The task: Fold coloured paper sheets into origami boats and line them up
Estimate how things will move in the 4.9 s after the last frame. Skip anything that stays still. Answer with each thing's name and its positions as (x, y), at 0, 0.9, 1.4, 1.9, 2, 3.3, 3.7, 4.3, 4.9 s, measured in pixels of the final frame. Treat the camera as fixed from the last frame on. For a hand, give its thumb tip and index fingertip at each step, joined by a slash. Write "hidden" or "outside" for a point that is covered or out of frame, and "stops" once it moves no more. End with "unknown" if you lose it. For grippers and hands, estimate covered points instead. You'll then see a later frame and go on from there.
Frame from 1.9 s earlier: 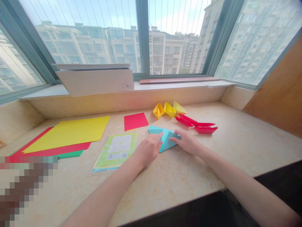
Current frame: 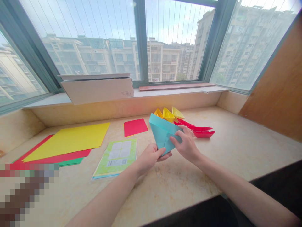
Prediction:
light blue origami paper: (165, 133) (159, 125) (162, 126) (155, 131) (157, 133) (162, 137) stops
left hand: (168, 148)/(171, 147) (165, 139)/(166, 144) (167, 142)/(169, 150) (163, 139)/(159, 134) (162, 139)/(157, 133) (165, 144)/(162, 141) (166, 145)/(165, 144) (165, 143)/(163, 142) (165, 143)/(163, 142)
right hand: (171, 137)/(174, 138) (163, 146)/(165, 155) (165, 147)/(169, 160) (164, 151)/(166, 159) (163, 154)/(166, 161) (175, 133)/(181, 119) (170, 140)/(170, 131) stops

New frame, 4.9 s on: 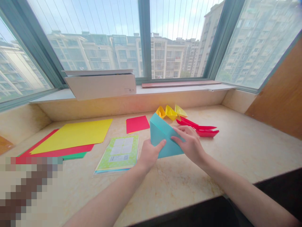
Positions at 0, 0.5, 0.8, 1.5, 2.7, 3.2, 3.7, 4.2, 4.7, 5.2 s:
light blue origami paper: (164, 137) (164, 136) (166, 136) (165, 135) (159, 134) (162, 132) (165, 132) (163, 136) (157, 134) (155, 129)
left hand: (167, 140)/(165, 140) (165, 140)/(163, 141) (166, 142)/(164, 146) (168, 142)/(165, 147) (157, 133)/(160, 138) (158, 135)/(158, 137) (156, 133)/(159, 132) (160, 135)/(164, 137) (156, 132)/(154, 126) (157, 137)/(156, 125)
right hand: (173, 136)/(171, 130) (175, 137)/(172, 134) (171, 139)/(174, 129) (171, 141)/(172, 129) (170, 148)/(158, 142) (175, 132)/(181, 118) (183, 132)/(177, 134) (179, 143)/(171, 139) (174, 150)/(164, 144) (172, 145)/(165, 141)

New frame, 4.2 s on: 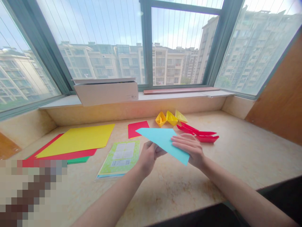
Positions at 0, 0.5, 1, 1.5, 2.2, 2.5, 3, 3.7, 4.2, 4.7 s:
light blue origami paper: (165, 141) (159, 139) (156, 134) (154, 135) (157, 133) (158, 135) (154, 167) (166, 181) (166, 174) (166, 172)
left hand: (161, 140)/(166, 142) (158, 137)/(156, 131) (159, 142)/(157, 130) (165, 149)/(164, 134) (145, 134)/(153, 128) (137, 127)/(149, 130) (143, 170)/(145, 160) (151, 197)/(158, 192) (145, 189)/(152, 183) (145, 181)/(156, 173)
right hand: (180, 148)/(172, 144) (175, 155)/(165, 148) (173, 150)/(166, 146) (176, 153)/(166, 151) (181, 143)/(170, 138) (184, 145)/(170, 141) (181, 165)/(166, 165) (190, 191)/(181, 183) (186, 177)/(189, 184) (185, 170)/(185, 173)

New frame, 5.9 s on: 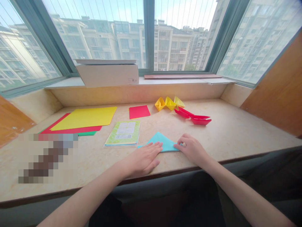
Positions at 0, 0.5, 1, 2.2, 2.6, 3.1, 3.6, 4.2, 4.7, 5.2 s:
light blue origami paper: (160, 143) (161, 142) (159, 112) (160, 138) (162, 139) (155, 122) (158, 120) (158, 118) (161, 116) (157, 119)
left hand: (159, 162)/(164, 150) (165, 156)/(165, 151) (156, 118)/(157, 117) (162, 126)/(160, 136) (166, 129)/(165, 137) (156, 122)/(158, 117) (159, 129)/(160, 113) (157, 126)/(160, 112) (153, 125)/(156, 114) (151, 126)/(155, 114)
right hand: (175, 145)/(177, 148) (180, 146)/(174, 146) (168, 108)/(165, 104) (164, 114)/(159, 118) (165, 113)/(163, 119) (157, 123)/(156, 117) (157, 125)/(154, 116) (157, 125)/(155, 115) (163, 123)/(158, 114) (164, 123)/(163, 116)

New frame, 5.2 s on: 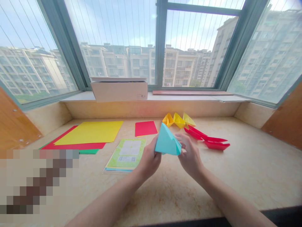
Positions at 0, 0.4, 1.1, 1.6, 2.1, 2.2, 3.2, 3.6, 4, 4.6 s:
light blue origami paper: (167, 141) (169, 139) (168, 139) (174, 134) (175, 133) (174, 133) (175, 132) (178, 135) (166, 132) (165, 134)
left hand: (161, 149)/(165, 135) (165, 143)/(169, 141) (167, 145)/(171, 143) (170, 147)/(174, 139) (170, 147)/(175, 141) (171, 148)/(176, 141) (168, 145)/(174, 143) (172, 149)/(175, 146) (160, 140)/(161, 138) (162, 141)/(164, 138)
right hand: (175, 146)/(174, 138) (179, 140)/(178, 136) (173, 144)/(174, 134) (177, 141)/(177, 131) (178, 139)/(180, 133) (177, 140)/(179, 133) (170, 144)/(172, 138) (168, 145)/(169, 143) (185, 141)/(189, 133) (180, 150)/(184, 141)

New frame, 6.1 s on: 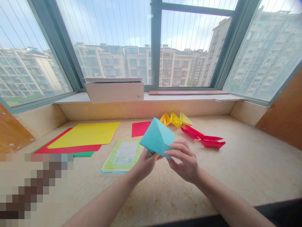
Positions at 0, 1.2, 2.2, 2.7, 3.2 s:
light blue origami paper: (157, 137) (161, 140) (168, 151) (168, 148) (158, 144)
left hand: (168, 150)/(168, 143) (169, 154)/(172, 149) (169, 160)/(172, 161) (163, 145)/(161, 148) unknown
right hand: (170, 157)/(165, 155) (171, 157)/(163, 154) (176, 139)/(175, 147) (179, 135)/(182, 148) (170, 144)/(174, 159)

